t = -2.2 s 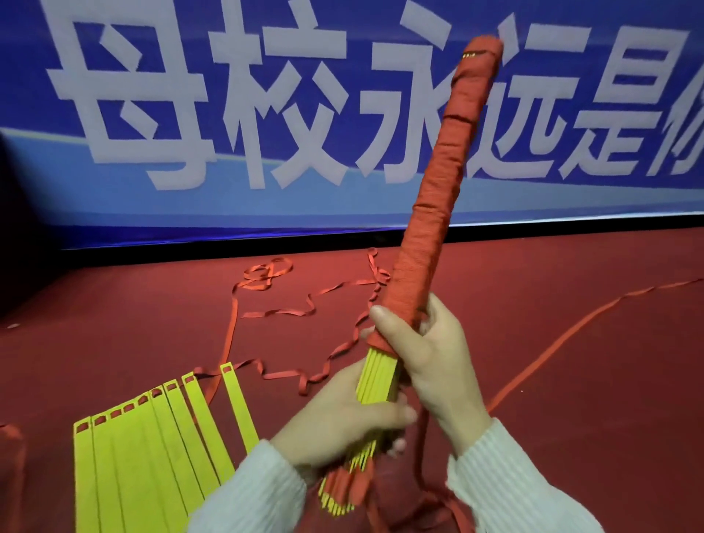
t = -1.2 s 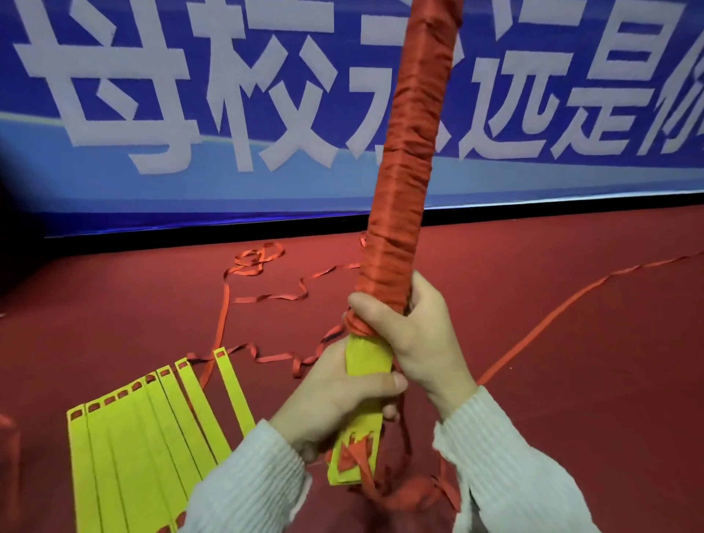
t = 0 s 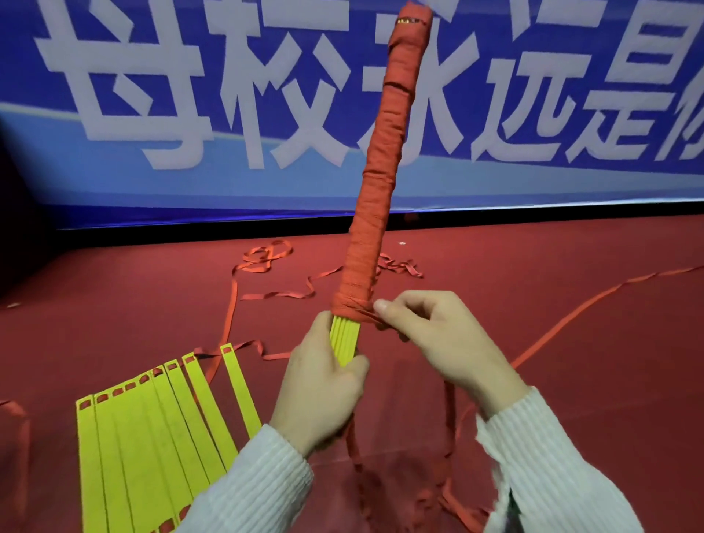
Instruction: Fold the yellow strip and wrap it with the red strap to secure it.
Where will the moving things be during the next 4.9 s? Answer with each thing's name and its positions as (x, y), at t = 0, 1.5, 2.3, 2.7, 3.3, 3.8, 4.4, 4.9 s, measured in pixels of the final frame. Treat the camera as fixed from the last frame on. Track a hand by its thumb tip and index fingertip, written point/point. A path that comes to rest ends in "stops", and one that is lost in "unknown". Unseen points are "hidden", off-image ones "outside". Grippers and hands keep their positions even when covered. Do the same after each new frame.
yellow strip bundle with red strap: (366, 236) (360, 229) (360, 229) (373, 224) (354, 238) (322, 233) (365, 242) (329, 234)
left hand: (363, 357)/(354, 339) (338, 335)/(314, 312) (349, 336)/(314, 300) (363, 339)/(332, 309) (394, 365)/(406, 329) (367, 348)/(350, 310) (399, 367)/(377, 326) (358, 352)/(343, 335)
right hand: (374, 297)/(387, 330) (379, 332)/(357, 320) (344, 314)/(342, 317) (374, 303)/(370, 301) (356, 311)/(370, 274) (383, 301)/(379, 305) (364, 301)/(368, 271) (381, 293)/(376, 300)

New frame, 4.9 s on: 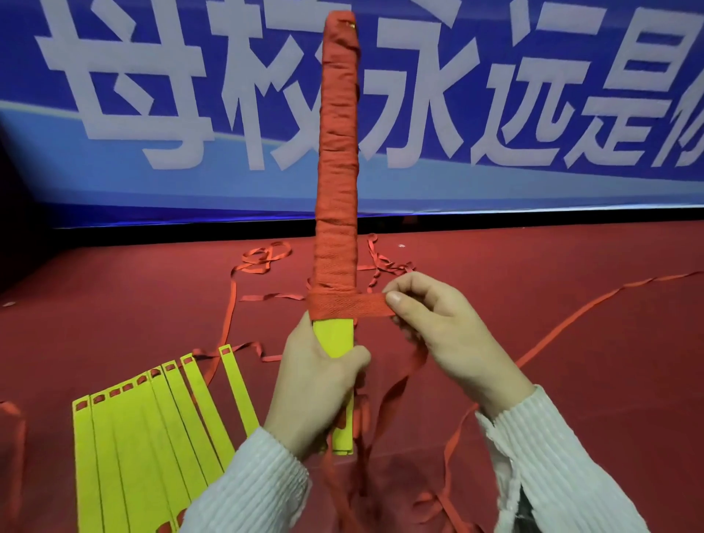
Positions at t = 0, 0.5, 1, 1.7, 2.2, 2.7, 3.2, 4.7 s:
yellow strip bundle with red strap: (336, 236) (352, 249) (337, 228) (386, 223) (367, 231) (354, 225) (323, 241) (332, 250)
left hand: (364, 354)/(349, 338) (365, 352)/(328, 309) (361, 344)/(328, 292) (374, 350)/(361, 329) (401, 364)/(394, 353) (375, 341)/(351, 323) (356, 333)/(337, 320) (372, 339)/(341, 320)
right hand: (387, 296)/(383, 302) (396, 289)/(400, 296) (388, 298)/(397, 304) (365, 308)/(379, 293) (375, 307)/(383, 286) (355, 319)/(377, 312) (378, 320)/(374, 318) (378, 315)/(355, 305)

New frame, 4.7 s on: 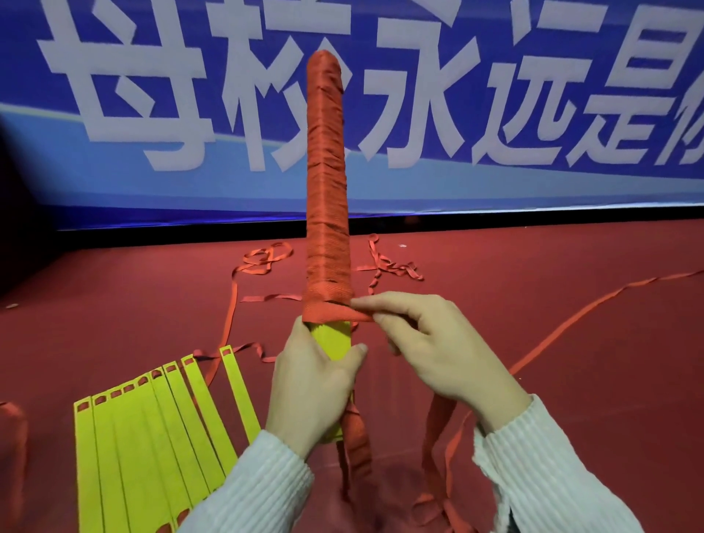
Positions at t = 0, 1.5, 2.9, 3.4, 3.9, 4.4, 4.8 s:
yellow strip bundle with red strap: (328, 251) (367, 244) (360, 232) (388, 229) (344, 226) (323, 220) (319, 222)
left hand: (368, 340)/(338, 321) (406, 383)/(399, 352) (400, 359)/(395, 356) (388, 363)/(373, 328) (370, 344)/(350, 333) (354, 334)/(346, 317) (349, 336)/(339, 326)
right hand: (374, 315)/(351, 306) (383, 304)/(388, 307) (383, 316)/(392, 320) (356, 340)/(366, 301) (387, 306)/(394, 320) (404, 305)/(379, 307) (400, 328)/(381, 324)

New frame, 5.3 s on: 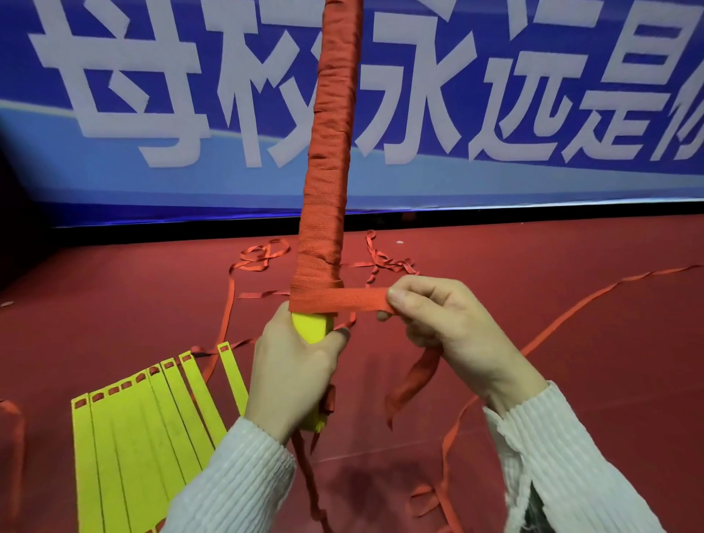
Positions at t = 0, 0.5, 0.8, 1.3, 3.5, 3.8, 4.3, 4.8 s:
yellow strip bundle with red strap: (322, 218) (353, 246) (378, 221) (336, 228) (385, 229) (375, 217) (353, 217) (372, 236)
left hand: (346, 324)/(325, 321) (378, 375)/(398, 362) (388, 344)/(361, 304) (363, 333)/(345, 323) (379, 385)/(392, 344) (363, 344)/(356, 333) (364, 340)/(354, 342) (394, 388)/(408, 354)
right hand: (391, 295)/(384, 318) (363, 328)/(337, 299) (353, 307)/(359, 287) (389, 294)/(389, 314) (366, 336)/(354, 291) (362, 324)/(374, 290) (377, 315)/(389, 333) (369, 332)/(363, 292)

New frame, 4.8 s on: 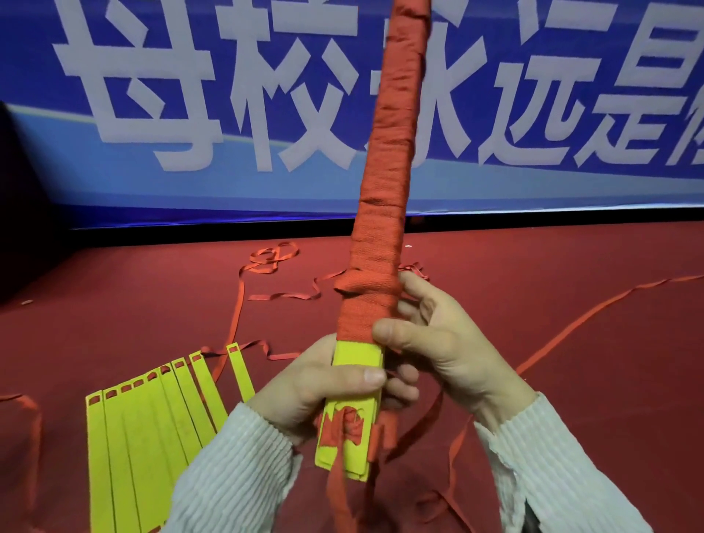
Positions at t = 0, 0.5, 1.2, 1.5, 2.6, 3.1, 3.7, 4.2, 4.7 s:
yellow strip bundle with red strap: (376, 240) (374, 236) (368, 235) (361, 227) (373, 220) (363, 230) (391, 254) (330, 220) (367, 244)
left hand: (397, 390)/(411, 356) (374, 367)/(358, 343) (367, 353)/(351, 329) (353, 352)/(342, 325) (389, 355)/(368, 323) (393, 367)/(382, 345) (385, 369)/(372, 348) (340, 319)/(305, 294) (391, 365)/(406, 335)
right hand: (372, 335)/(367, 295) (359, 339)/(374, 301) (413, 336)/(374, 321) (411, 340)/(388, 322) (351, 329)/(359, 302) (385, 315)/(395, 340) (369, 328)/(369, 317) (367, 317)/(364, 322) (369, 330)/(380, 333)

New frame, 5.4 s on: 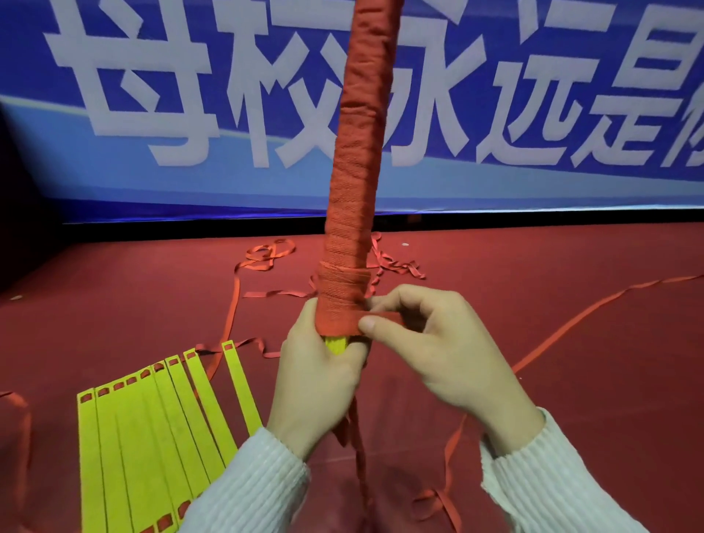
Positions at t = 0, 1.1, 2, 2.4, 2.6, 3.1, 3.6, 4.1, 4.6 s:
yellow strip bundle with red strap: (350, 218) (342, 225) (356, 259) (389, 280) (381, 280) (342, 247) (352, 231) (354, 229) (400, 236)
left hand: (365, 334)/(358, 303) (363, 330)/(344, 298) (364, 331)/(344, 302) (383, 343)/(367, 308) (386, 339)/(360, 294) (346, 340)/(319, 268) (358, 343)/(328, 268) (370, 341)/(323, 264) (374, 353)/(351, 285)
right hand: (360, 323)/(366, 324) (366, 318)/(366, 302) (371, 323)/(373, 323) (395, 329)/(410, 339) (392, 330)/(400, 344) (362, 335)/(347, 341) (368, 331)/(362, 326) (358, 336)/(361, 338) (367, 298)/(378, 343)

